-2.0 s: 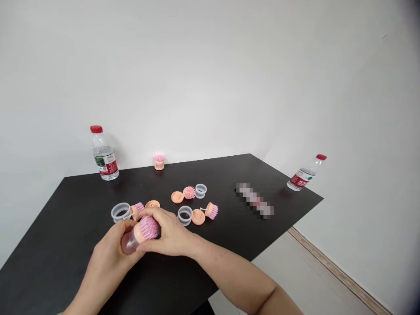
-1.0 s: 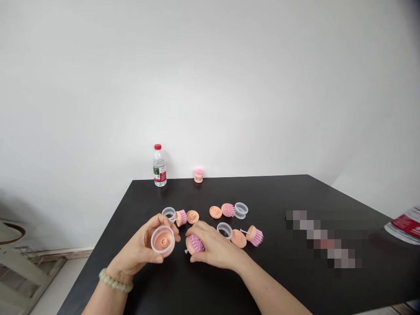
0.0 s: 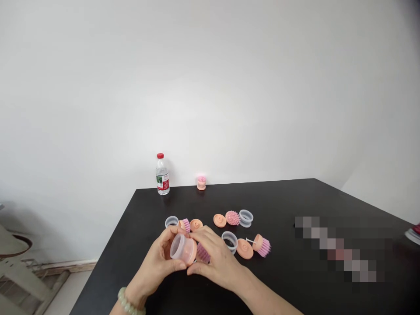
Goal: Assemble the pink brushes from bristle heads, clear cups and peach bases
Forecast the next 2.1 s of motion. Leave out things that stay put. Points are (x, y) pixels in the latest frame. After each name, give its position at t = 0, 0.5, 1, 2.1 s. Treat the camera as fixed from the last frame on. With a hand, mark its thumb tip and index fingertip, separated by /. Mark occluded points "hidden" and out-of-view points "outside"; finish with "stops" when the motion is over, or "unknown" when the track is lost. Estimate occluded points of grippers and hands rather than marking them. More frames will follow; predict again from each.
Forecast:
clear plastic cup: (182, 249) (182, 249) (181, 246) (168, 255)
left hand: (190, 265)/(186, 237) (192, 259)/(183, 244) (191, 263)/(180, 238) (168, 264)/(177, 246)
right hand: (182, 277)/(184, 240) (186, 267)/(184, 244) (187, 263)/(185, 236) (196, 256)/(189, 240)

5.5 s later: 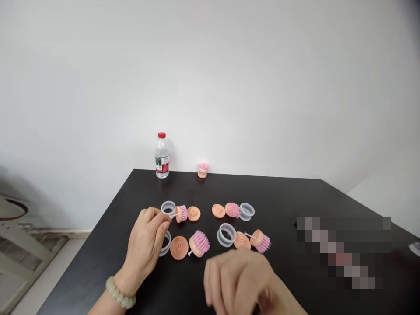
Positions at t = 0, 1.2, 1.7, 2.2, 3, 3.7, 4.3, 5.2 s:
pink bristle head: (203, 167) (198, 168) (180, 219) (186, 229) (189, 232) (188, 243) (214, 237) (205, 187)
clear plastic cup: (202, 172) (197, 173) (169, 230) (173, 235) (174, 238) (171, 246) (159, 278) (144, 210)
round peach base: (202, 175) (197, 176) (163, 238) (167, 241) (167, 244) (162, 248) (153, 290) (146, 221)
left hand: (167, 219)/(171, 226) (174, 231)/(176, 229) (177, 230)/(168, 217) (182, 237)/(178, 226) (187, 242)/(182, 224) (186, 265)/(180, 238) (141, 309)/(171, 264) (148, 215)/(145, 200)
right hand: outside (194, 164)/(198, 162) (172, 229)/(175, 205) (178, 246)/(183, 220) (180, 251)/(183, 213) (175, 273)/(179, 231) (209, 265)/(207, 224) (200, 187)/(203, 183)

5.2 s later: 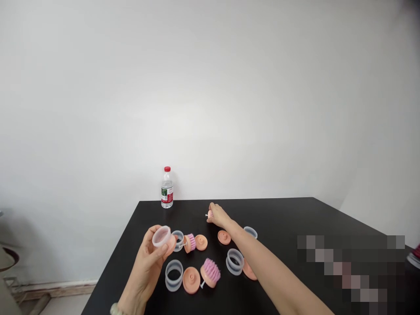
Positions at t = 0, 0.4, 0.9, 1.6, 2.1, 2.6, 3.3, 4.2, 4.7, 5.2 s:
clear plastic cup: (162, 238) (174, 242) (185, 250) (185, 253) (177, 242) (179, 243) (182, 245) (201, 213) stops
round peach base: (169, 245) (181, 249) (194, 251) (196, 254) (222, 214) stops
left hand: (169, 240)/(162, 229) (182, 247)/(176, 236) (191, 255)/(188, 238) (195, 255)/(188, 248) (183, 242)/(175, 235) unknown
right hand: (205, 214)/(207, 210) (201, 219)/(199, 207) (189, 265)/(186, 243) (189, 266)/(188, 247) (221, 221)/(219, 211) (218, 214)/(220, 211) (183, 262)/(173, 238) (196, 212)/(195, 205) unknown

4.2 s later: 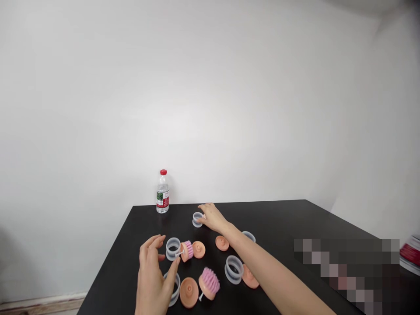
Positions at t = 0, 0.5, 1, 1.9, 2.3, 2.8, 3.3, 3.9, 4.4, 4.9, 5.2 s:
pink bristle head: (268, 271) (268, 271) (268, 271) (269, 272) (268, 271) (280, 264) (241, 257) (224, 284) (250, 229) (251, 239) (240, 254)
clear plastic cup: (234, 270) (234, 270) (234, 270) (234, 270) (234, 270) (234, 270) (234, 270) hidden hidden (213, 253) (215, 259)
left hand: (174, 255)/(166, 239) (190, 276)/(183, 302) (189, 285)/outside (190, 280)/(187, 298) (189, 277)/(185, 297) (189, 278)/(187, 295) (189, 279)/(187, 295) (231, 304)/(221, 263) (243, 271)/(247, 266) (219, 255)/(215, 241) (218, 261)/(212, 247)

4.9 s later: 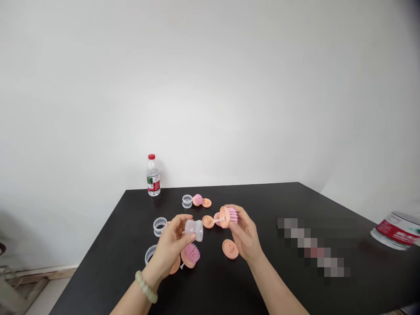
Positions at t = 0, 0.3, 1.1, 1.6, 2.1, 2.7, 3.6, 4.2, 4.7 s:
pink bristle head: (228, 217) (215, 230) (208, 236) (208, 240) (207, 244) (208, 238) (207, 238) (209, 242) (186, 237)
clear plastic cup: (194, 230) (194, 234) (194, 238) (194, 241) (193, 244) (195, 239) (195, 237) (196, 241) (186, 232)
left hand: (197, 231)/(196, 219) (194, 236)/(192, 225) (195, 242)/(191, 229) (196, 243)/(192, 236) (193, 235)/(192, 242) (197, 241)/(192, 230) (198, 243)/(193, 230) (203, 252)/(195, 229) (192, 238)/(189, 223)
right hand: (230, 220)/(226, 208) (214, 239)/(213, 220) (206, 246)/(203, 224) (204, 253)/(203, 230) (204, 253)/(201, 238) (202, 253)/(203, 222) (201, 249)/(201, 226) (207, 235)/(201, 238) (235, 264)/(222, 244)

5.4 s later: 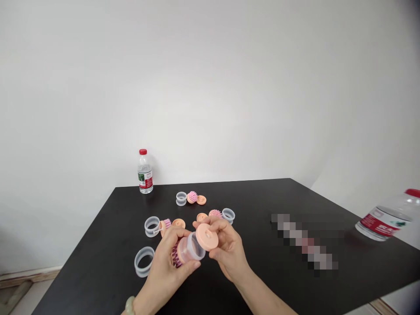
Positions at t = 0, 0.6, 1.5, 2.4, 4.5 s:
pink bristle head: (178, 254) (177, 256) (180, 262) (177, 253) (215, 176)
clear plastic cup: (193, 248) (187, 248) (192, 255) (188, 246) (215, 181)
round peach base: (207, 236) (198, 244) (201, 252) (197, 244) (214, 183)
left hand: (201, 259)/(195, 240) (199, 258)/(194, 237) (200, 266)/(197, 251) (198, 254)/(190, 239) unknown
right hand: (211, 257)/(211, 234) (203, 267)/(201, 237) (205, 282)/(200, 248) (196, 263)/(192, 230) (216, 196)/(216, 192)

